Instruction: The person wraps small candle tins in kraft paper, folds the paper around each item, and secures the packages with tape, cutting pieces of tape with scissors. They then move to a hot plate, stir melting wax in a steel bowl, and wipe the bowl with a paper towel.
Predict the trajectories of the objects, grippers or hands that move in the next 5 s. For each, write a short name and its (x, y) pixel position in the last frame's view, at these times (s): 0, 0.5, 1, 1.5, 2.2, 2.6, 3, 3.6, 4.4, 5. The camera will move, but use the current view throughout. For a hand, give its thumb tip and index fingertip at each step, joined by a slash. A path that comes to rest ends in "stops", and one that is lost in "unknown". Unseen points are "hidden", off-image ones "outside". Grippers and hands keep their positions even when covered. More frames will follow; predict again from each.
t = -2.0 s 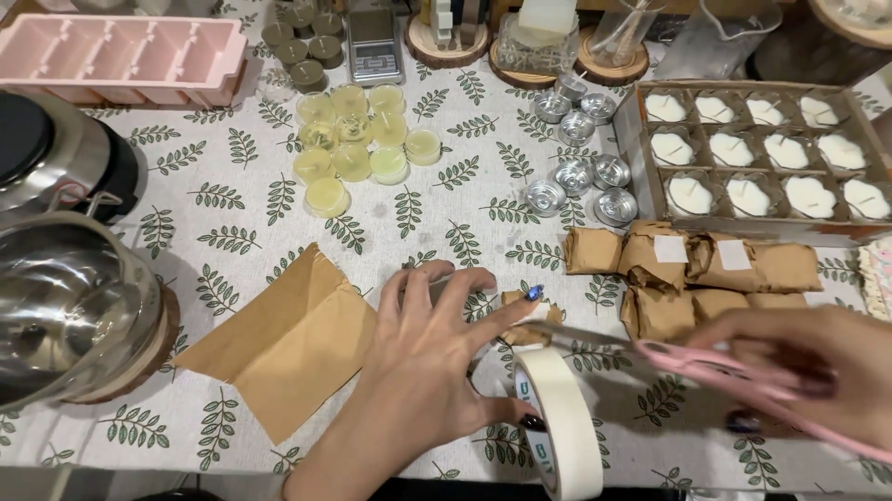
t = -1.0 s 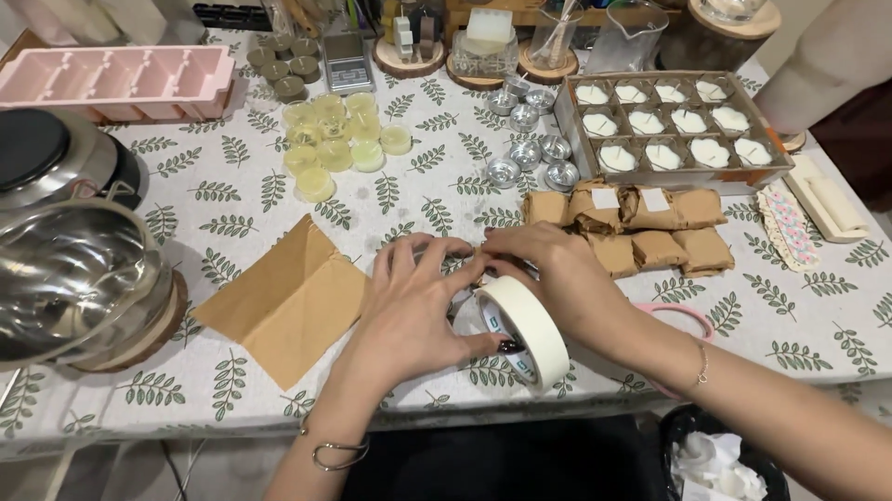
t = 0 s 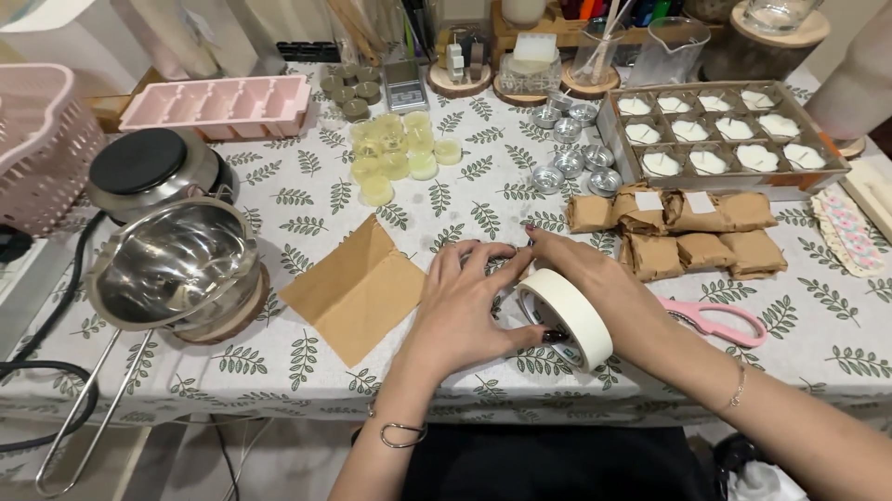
white tape roll: (564, 319) (565, 316) (529, 310) (448, 235) (485, 257) (490, 264) (593, 234) outside stops
small kraft-wrapped package: hidden hidden (541, 267) (563, 254) (732, 209) (760, 210) (798, 223) (775, 273) (730, 288) (769, 206)
left hand: (538, 343)/(525, 256) (541, 342)/(527, 251) (501, 280)/(519, 248) (434, 230)/(440, 237) (466, 251)/(461, 244) (470, 255)/(459, 232) (558, 232)/(547, 195) (649, 297)/(646, 247) (485, 289)/(486, 255) (488, 292)/(488, 257)
right hand: (547, 303)/(530, 237) (544, 309)/(533, 261) (540, 297)/(538, 266) (579, 264)/(578, 245) (785, 209)/(739, 209) (786, 218)/(786, 202) (787, 240)/(784, 204) outside (727, 321)/(756, 278) (738, 225)/(750, 198)

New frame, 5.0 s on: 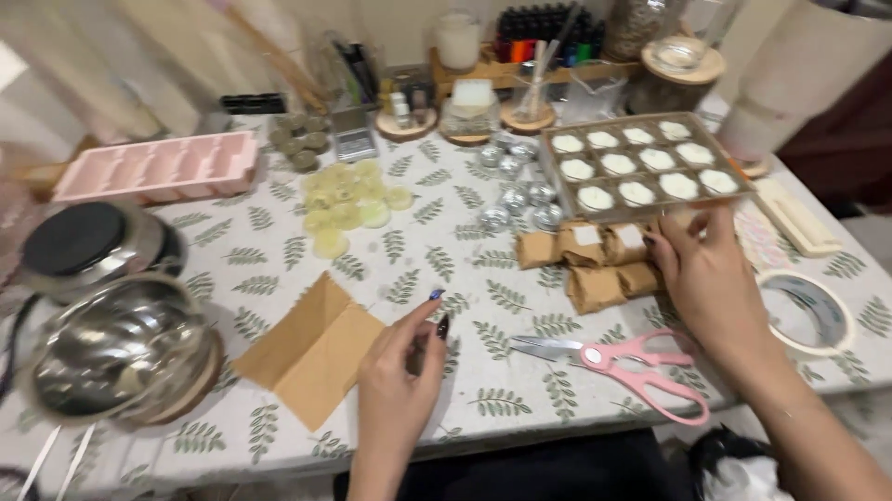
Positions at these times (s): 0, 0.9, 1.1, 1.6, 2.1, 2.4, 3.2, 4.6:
kraft paper sheet: (314, 348) (336, 341) (339, 342) (303, 361) stops
clear tealight cup: (330, 244) (330, 244) (330, 244) (323, 251) (325, 256) (298, 248) (101, 336) hidden
long-handled steel melting bowl: (114, 348) (114, 348) (114, 348) (114, 348) (114, 348) (114, 348) (114, 348) (140, 354)
left hand: (434, 339)/(430, 304) (301, 340)/(261, 306) (308, 356)/(299, 330) (222, 472)/(186, 445) outside outside outside outside
right hand: (659, 246)/(665, 220) (375, 272)/(369, 259) (358, 265)/(354, 242) (325, 271)/(337, 239) (326, 274)/(335, 242) (292, 272)/(304, 233) (114, 353)/(79, 316) (102, 315)/(4, 345)

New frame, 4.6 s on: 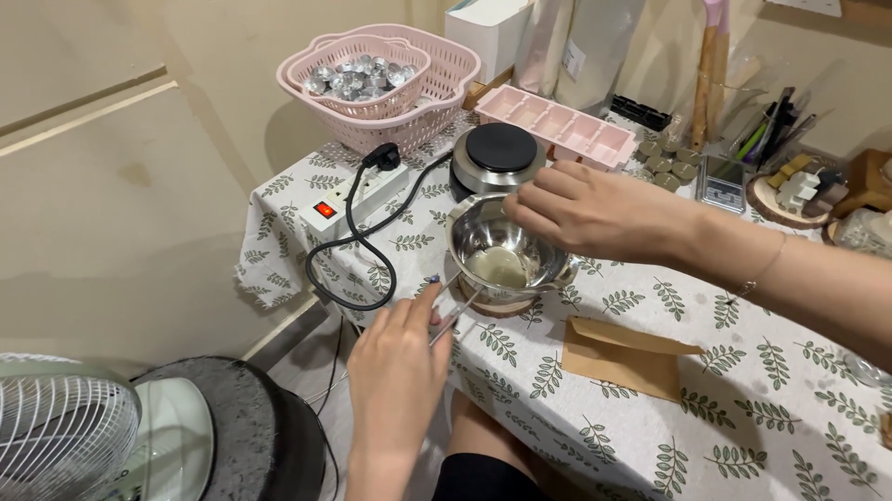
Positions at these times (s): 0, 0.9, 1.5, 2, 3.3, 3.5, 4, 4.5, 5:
clear tealight cup: hidden (531, 234) (541, 227) (529, 208) (520, 199) (518, 168) (525, 182) (528, 179) (528, 167)
long-handled steel melting bowl: (507, 248) (509, 246) (512, 245) (513, 245) (487, 237) stops
left hand: (446, 328)/(431, 287) (444, 337)/(435, 286) (444, 330)/(434, 285) (443, 335)/(433, 283) (452, 133)/(437, 83) (479, 12)/outside (468, 6)/outside outside outside
right hand: (558, 216)/(506, 194) (525, 235)/(537, 211) (533, 210)/(562, 204) (536, 186)/(543, 202) (529, 226)/(519, 183) (532, 203)/(521, 167) (542, 217)/(527, 202) (541, 208)/(531, 208) (544, 195)/(526, 200)

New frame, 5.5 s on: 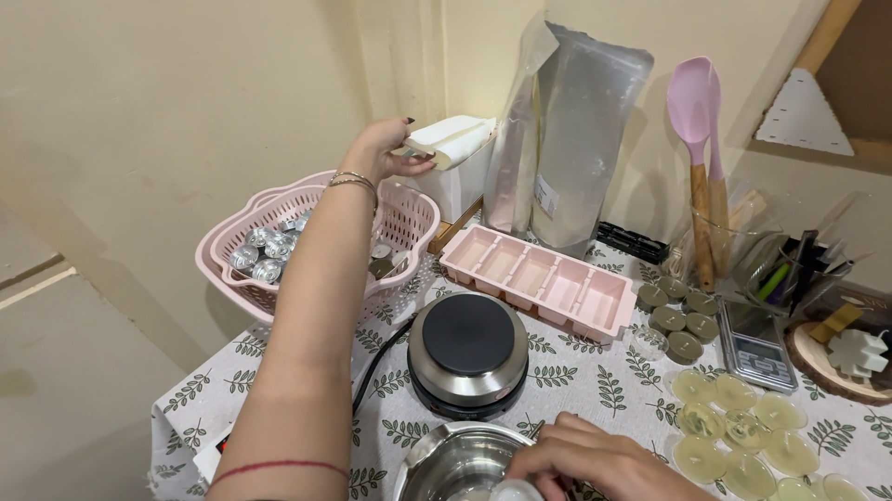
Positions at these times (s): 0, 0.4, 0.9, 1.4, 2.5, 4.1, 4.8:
clear tealight cup: (516, 493) (506, 492) (498, 500) hidden outside outside outside
clear tealight cup: hidden hidden hidden hidden outside (682, 477) outside
white paper towel: (446, 136) (434, 124) (375, 81) outside outside hidden outside
left hand: (408, 133)/(412, 121) (390, 104)/(388, 91) (332, 51)/(333, 47) outside outside unknown
right hand: (534, 499)/(517, 477) (529, 500)/(512, 480) outside/(499, 474) outside outside outside/(709, 471) outside

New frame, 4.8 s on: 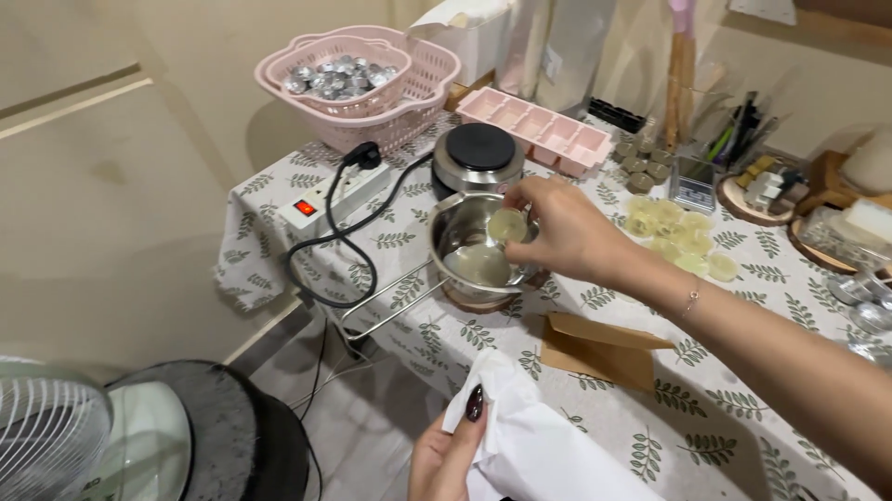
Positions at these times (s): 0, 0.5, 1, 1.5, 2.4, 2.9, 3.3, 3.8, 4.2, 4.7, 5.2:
clear tealight cup: (507, 225) (498, 222) (489, 218) (494, 225) (518, 224) (627, 190) (632, 257) (620, 275) stops
clear tealight cup: hidden hidden hidden hidden hidden hidden hidden (668, 232) (646, 231) (631, 227) (544, 213)
white paper towel: (537, 438) (502, 396) (508, 400) (520, 403) (551, 294) (537, 314) (473, 405) (478, 423) (480, 422) (507, 417) (527, 424)
left hand: (477, 410)/(497, 389) (440, 371)/(461, 350) (447, 373)/(468, 354) (454, 375)/(475, 363) (464, 271)/(497, 251) (481, 294)/(511, 270) (425, 393)/(429, 361) (418, 386)/(437, 395) (418, 389)/(437, 400) (446, 384)/(467, 388) (463, 429)/(472, 390)
right hand: (512, 249)/(515, 208) (512, 223)/(475, 201) (496, 234)/(489, 200) (479, 216)/(490, 211) (535, 240)/(519, 199) (632, 207)/(623, 173) (632, 271)/(643, 241) (652, 244)/(665, 222) (638, 248)/(660, 226) (626, 243)/(641, 223) (554, 234)/(557, 203)

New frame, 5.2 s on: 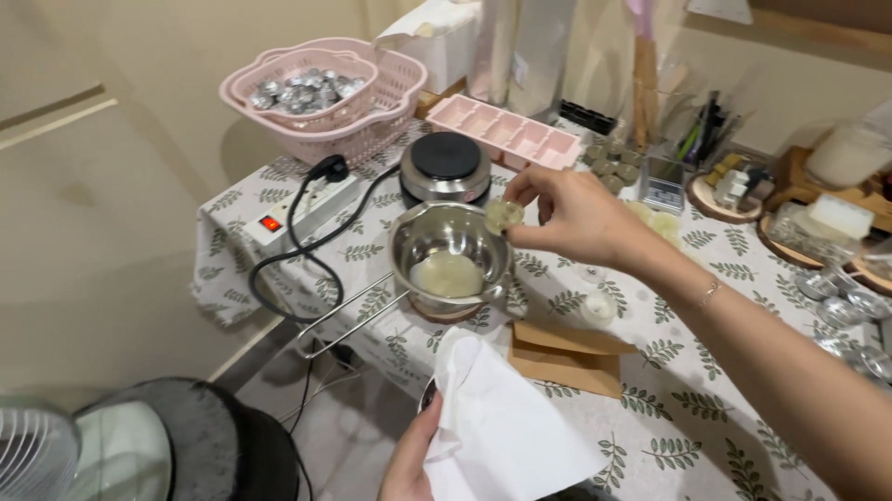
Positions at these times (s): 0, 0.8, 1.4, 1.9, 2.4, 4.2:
clear tealight cup: (503, 216) (471, 225) (450, 231) (453, 239) (471, 188) (590, 254)
white paper towel: (502, 424) (480, 429) (485, 432) (480, 432) (499, 446) hidden
left hand: (437, 432)/(448, 394) (412, 403)/(460, 372) (410, 401)/(445, 385) (406, 400)/(446, 388) (433, 419)/(468, 399) unknown
right hand: (512, 235)/(516, 206) (456, 230)/(435, 217) (447, 251)/(458, 228) (460, 248)/(462, 235) (489, 184)/(491, 199) (591, 217)/(599, 198)

